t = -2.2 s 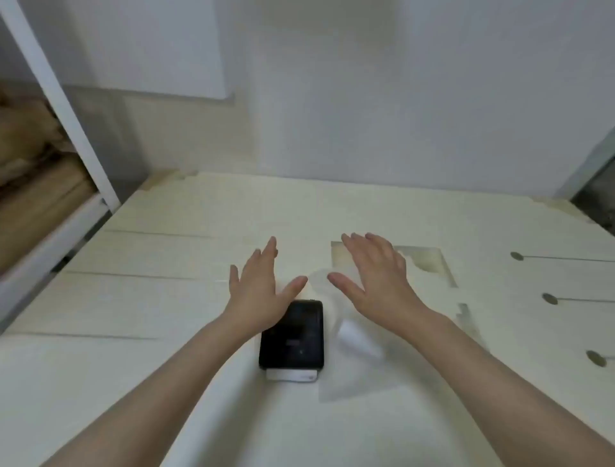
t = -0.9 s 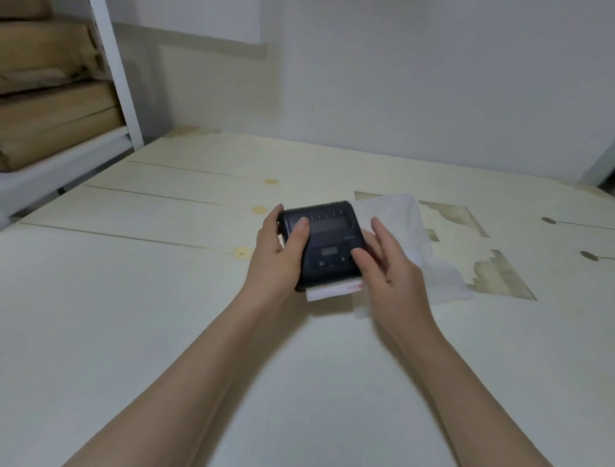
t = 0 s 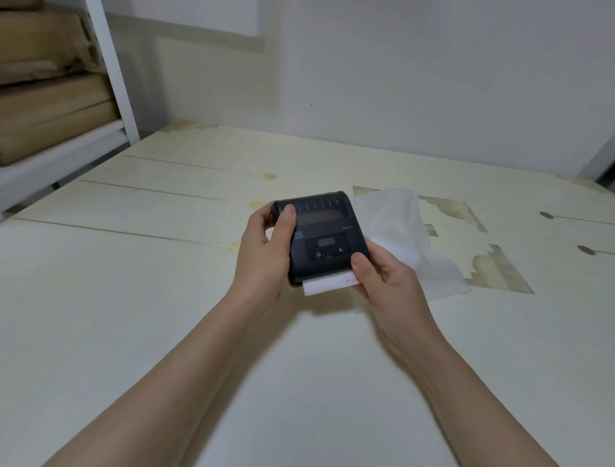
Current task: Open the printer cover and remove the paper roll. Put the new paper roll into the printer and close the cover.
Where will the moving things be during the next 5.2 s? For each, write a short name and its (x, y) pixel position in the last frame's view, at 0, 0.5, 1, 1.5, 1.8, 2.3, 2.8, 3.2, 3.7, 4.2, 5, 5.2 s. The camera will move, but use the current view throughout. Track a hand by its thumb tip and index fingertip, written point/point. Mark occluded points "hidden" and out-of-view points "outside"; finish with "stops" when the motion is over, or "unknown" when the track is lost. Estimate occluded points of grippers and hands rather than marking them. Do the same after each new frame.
black portable printer: (322, 237) (314, 251) (313, 249) (316, 244) (318, 243) (318, 242) (305, 236) stops
short white paper strip: (330, 283) (314, 297) (305, 284) (305, 284) (305, 284) (309, 276) (514, 281) outside outside stops
translucent plastic bag: (402, 239) (402, 239) (402, 239) (402, 239) (402, 239) (402, 239) (402, 239) (402, 239) (402, 239) (416, 247) (440, 253) (450, 258)
white paper roll: (392, 252) (392, 252) (392, 252) (392, 252) (392, 252) (392, 252) (392, 252) (392, 252) (392, 252) (392, 252) (418, 270) (433, 266)
left hand: (290, 207)/(287, 207) (295, 219)/(291, 220) (269, 237)/(271, 207) (265, 236)/(268, 198) (274, 241)/(274, 189) (284, 251)/(281, 202) (373, 245)/(358, 210) (430, 301)/(437, 268) (404, 285)/(413, 292) (470, 312)/(460, 290) (416, 286)/(417, 289) (390, 281)/(391, 283)
right hand: (354, 256)/(345, 229) (337, 274)/(335, 263) (334, 281)/(348, 235) (371, 221)/(368, 214) (359, 228)/(362, 205) (299, 320)/(312, 259) (461, 266)/(450, 249) (494, 313)/(511, 292) (484, 308)/(487, 273) (500, 301)/(479, 277) (525, 298)/(512, 295) (541, 302)/(530, 298)

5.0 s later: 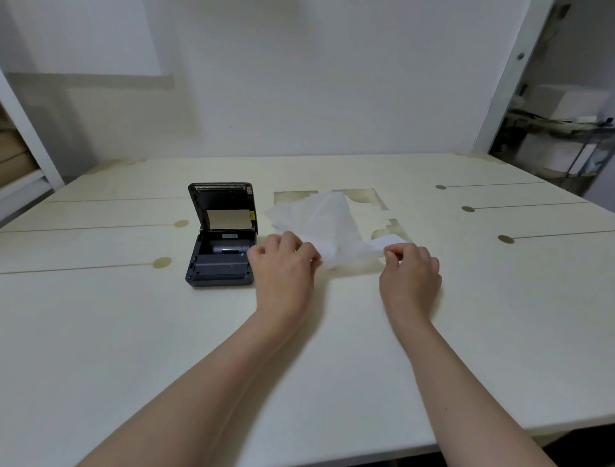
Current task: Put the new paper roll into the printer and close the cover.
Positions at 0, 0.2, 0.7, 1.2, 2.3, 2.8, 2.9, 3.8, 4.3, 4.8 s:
translucent plastic bag: (324, 231) (332, 233) (342, 236) (348, 232) (355, 242) (341, 238) (331, 235) (306, 234) stops
white paper roll: (318, 249) (328, 244) (342, 241) (350, 254) (346, 267) (343, 260) (348, 246) (325, 239) (326, 246) (302, 231)
left hand: (310, 261)/(310, 264) (288, 262)/(287, 263) (299, 249)/(298, 238) (331, 240)/(334, 242) (358, 275)/(358, 257) (354, 289)/(332, 231) (346, 282)/(317, 223) (308, 234)/(312, 215) (316, 239)/(322, 222) (287, 224)/(287, 205)
right hand: (396, 253)/(389, 253) (408, 254)/(403, 252) (416, 242)/(408, 241) (362, 249)/(370, 246) (362, 251)/(365, 250) (345, 266)/(355, 254) (356, 249)/(364, 250) (335, 244)/(339, 223) (344, 241)/(338, 241) (337, 240)/(337, 244)

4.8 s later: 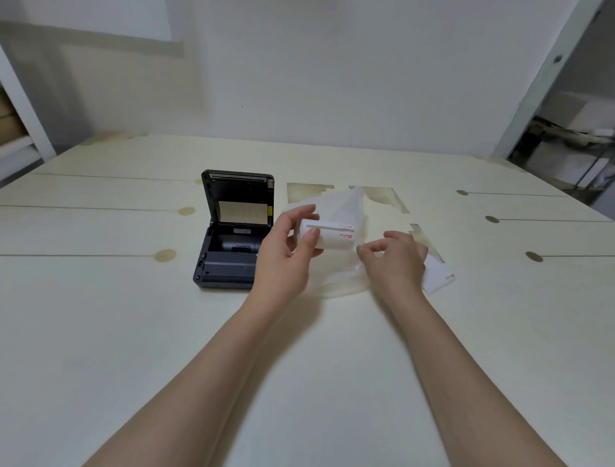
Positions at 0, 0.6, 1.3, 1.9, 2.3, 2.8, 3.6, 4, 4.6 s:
white paper roll: (327, 235) (328, 237) (235, 230) (231, 242) (237, 242) (236, 249) (234, 254) (235, 257) (228, 256)
left hand: (314, 227)/(317, 206) (318, 233)/(319, 202) (222, 235)/(221, 213) (233, 260)/(229, 228) (236, 285)/(229, 229) (229, 281)/(226, 252) (227, 287)/(233, 252) (221, 258)/(226, 246) (230, 268)/(179, 194)
right hand: (361, 246)/(360, 250) (333, 245)/(335, 221) (247, 237)/(245, 214) (259, 242)/(251, 240) (256, 246)/(251, 240) (258, 266)/(252, 260) (257, 289)/(254, 297) (265, 247)/(265, 229) (261, 192)/(249, 187)

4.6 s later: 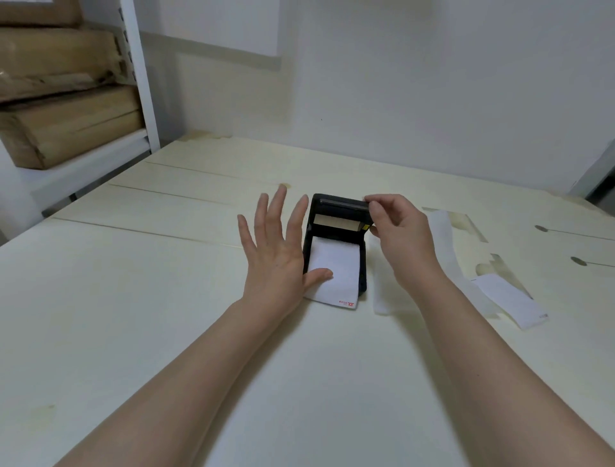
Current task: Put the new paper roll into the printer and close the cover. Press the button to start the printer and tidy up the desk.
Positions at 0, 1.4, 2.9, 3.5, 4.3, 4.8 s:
black portable printer: (337, 246) (334, 253) (336, 243) (346, 243) (339, 253) (345, 229)
white paper roll: (335, 260) (338, 294) (294, 267) (319, 210) (312, 216) (306, 237)
left hand: (333, 271)/(300, 198) (329, 261)/(327, 247) (303, 217)/(305, 221) (319, 229)/(318, 223) (304, 221)/(308, 223) (330, 227)/(308, 212)
right hand: (374, 204)/(365, 199) (361, 273)/(351, 261) (373, 217)/(352, 223) (381, 218)/(366, 231) (390, 213)/(360, 229) (368, 224)/(371, 225)

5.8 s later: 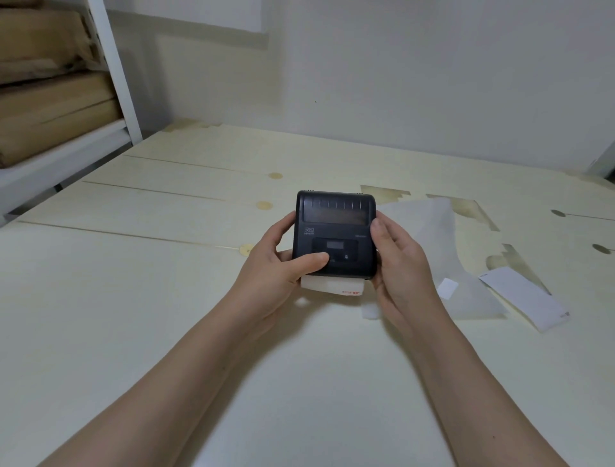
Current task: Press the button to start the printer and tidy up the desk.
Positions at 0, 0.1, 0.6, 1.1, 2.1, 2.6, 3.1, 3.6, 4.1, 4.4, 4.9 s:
black portable printer: (334, 234) (335, 233) (336, 229) (333, 229) (325, 224) (328, 225) (330, 223) (331, 224) (326, 219) (311, 227) (308, 234)
white paper roll: (332, 285) (333, 285) (333, 283) (331, 281) (323, 276) (325, 276) (327, 274) (328, 275) (323, 274) (316, 286) (311, 298)
left hand: (326, 257)/(308, 208) (325, 256)/(307, 207) (327, 253)/(305, 203) (330, 256)/(303, 204) (317, 252)/(292, 203) (316, 246)/(299, 203) (307, 234)/(297, 200) (309, 235)/(297, 201) (300, 226)/(291, 202) (294, 234)/(278, 208) (286, 237)/(287, 213)
right hand: (374, 222)/(364, 210) (372, 222)/(363, 210) (374, 220)/(365, 207) (368, 221)/(358, 205) (358, 225)/(345, 204) (344, 243)/(351, 203) (341, 250)/(355, 201) (342, 250)/(353, 203) (355, 219)/(343, 205) (353, 224)/(365, 210) (350, 227)/(360, 214)

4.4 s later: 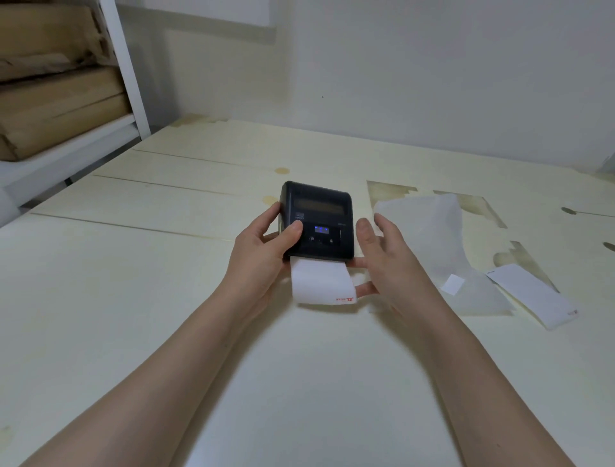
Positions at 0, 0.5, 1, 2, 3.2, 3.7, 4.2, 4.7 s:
short white paper strip: (533, 296) (533, 296) (533, 296) (543, 309) (565, 344) outside outside outside
translucent plastic bag: (433, 254) (433, 254) (433, 254) (449, 256) (506, 302) outside outside outside
white paper roll: (322, 280) (317, 292) (312, 293) (307, 291) (307, 291) (307, 291) hidden hidden
left hand: (301, 228)/(285, 202) (292, 231)/(294, 208) (307, 235)/(276, 201) (435, 269)/(409, 221) (467, 288)/(472, 281) outside outside outside
right hand: (360, 218)/(371, 205) (356, 221)/(366, 209) (359, 228)/(365, 215) (529, 310)/(570, 314) (576, 319)/(561, 319) outside outside outside

